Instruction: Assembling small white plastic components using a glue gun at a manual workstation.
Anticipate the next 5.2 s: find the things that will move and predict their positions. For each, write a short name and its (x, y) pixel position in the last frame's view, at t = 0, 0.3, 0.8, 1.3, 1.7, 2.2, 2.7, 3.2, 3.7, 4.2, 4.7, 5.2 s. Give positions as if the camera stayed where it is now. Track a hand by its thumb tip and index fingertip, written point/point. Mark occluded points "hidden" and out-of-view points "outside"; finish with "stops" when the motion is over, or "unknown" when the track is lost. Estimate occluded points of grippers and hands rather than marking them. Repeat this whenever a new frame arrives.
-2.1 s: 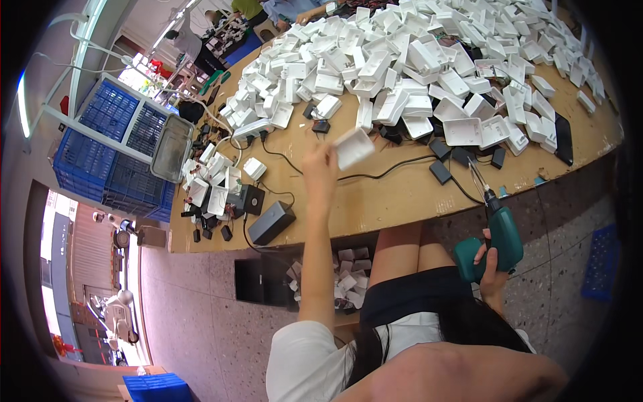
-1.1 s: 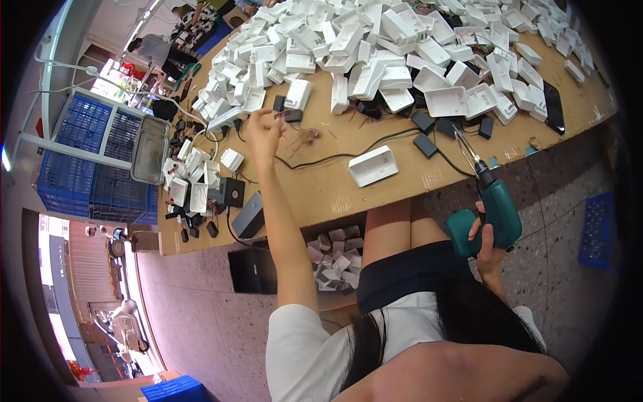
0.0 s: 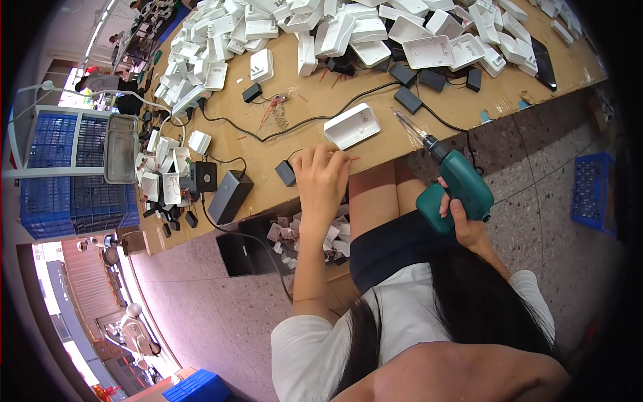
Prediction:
green cordless soldering gun: (464, 184) (450, 184) (436, 175) (429, 172) (428, 172) (428, 173) (433, 177) (460, 186) (456, 189) (449, 185) (432, 170) (429, 168)
white plastic housing: (352, 127) (352, 127) (358, 120) (360, 119) (362, 119) (362, 118) (362, 119) (359, 121) (354, 124) (355, 116) (364, 115) (364, 114)
black module with wired circuit board: (286, 173) (290, 171) (295, 168) stops
left hand: (348, 161)/(345, 158) (356, 154)/(353, 151) (356, 131)/(353, 128) (357, 127)/(352, 125) (358, 127)/(353, 124) (359, 126)/(353, 125) (359, 125)/(354, 125) (358, 130)/(352, 124) (366, 155)/(363, 152) (358, 127)/(354, 126) stops
right hand: (447, 198)/(444, 183) (436, 200)/(436, 184) (423, 191)/(427, 177) (416, 190)/(421, 174) (415, 189)/(419, 178) (418, 186)/(418, 176) (418, 192)/(422, 177) (442, 201)/(442, 190) (437, 205)/(437, 193) (430, 202)/(432, 188) (419, 187)/(424, 175) (416, 185)/(421, 174)

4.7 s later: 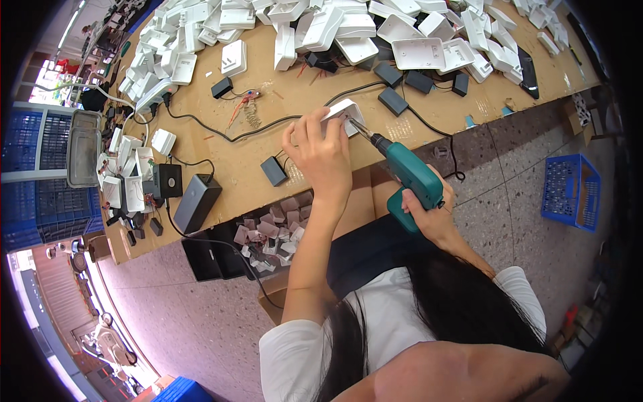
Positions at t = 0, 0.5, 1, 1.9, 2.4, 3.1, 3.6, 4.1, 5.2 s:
green cordless soldering gun: (414, 174) (412, 172) (412, 170) (416, 170) (444, 181) (458, 167) (458, 168) (464, 172) (464, 173)
white plastic housing: (344, 115) (344, 114) (345, 114) (343, 113) (342, 115) (147, 138) (142, 159) stops
black module with wired circuit board: (273, 171) (274, 172) (273, 171) (273, 170) (273, 169) (177, 193) hidden hidden hidden
left hand: (340, 128)/(337, 124) (339, 127)/(336, 123) (339, 126)/(336, 123) (337, 125)/(336, 122) (338, 125)/(335, 121) (162, 156)/(140, 144) (238, 65)/(213, 53) (284, 116)/(278, 90) (224, 117)/(223, 111)
right hand: (401, 192)/(405, 179) (398, 190)/(403, 178) (398, 187)/(402, 184) (402, 187)/(403, 180) (430, 197)/(423, 186) (446, 185)/(432, 164) (446, 185)/(434, 166) (449, 189)/(439, 168) (448, 191)/(438, 169)

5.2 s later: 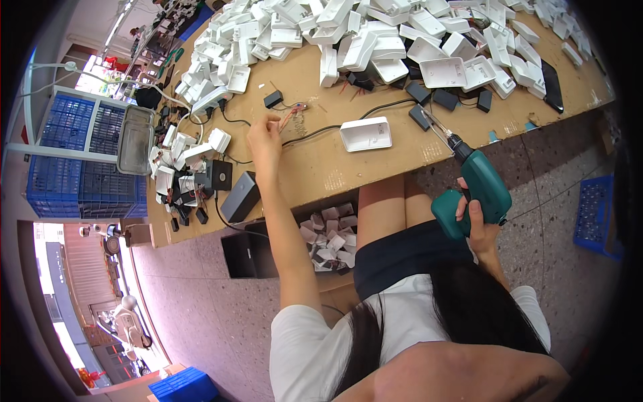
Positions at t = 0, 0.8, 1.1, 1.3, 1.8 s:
black module with wired circuit board: (273, 99) (271, 101) (289, 126) (313, 140) (321, 155)
left hand: (275, 125)/(274, 120) (258, 112)/(259, 109) (300, 134)/(302, 132) (356, 155)/(355, 148) (374, 143)/(369, 141)
right hand: (470, 201)/(462, 181) (473, 202)/(464, 183) (470, 203)/(460, 183) (470, 206)/(460, 187) (465, 209)/(453, 190)

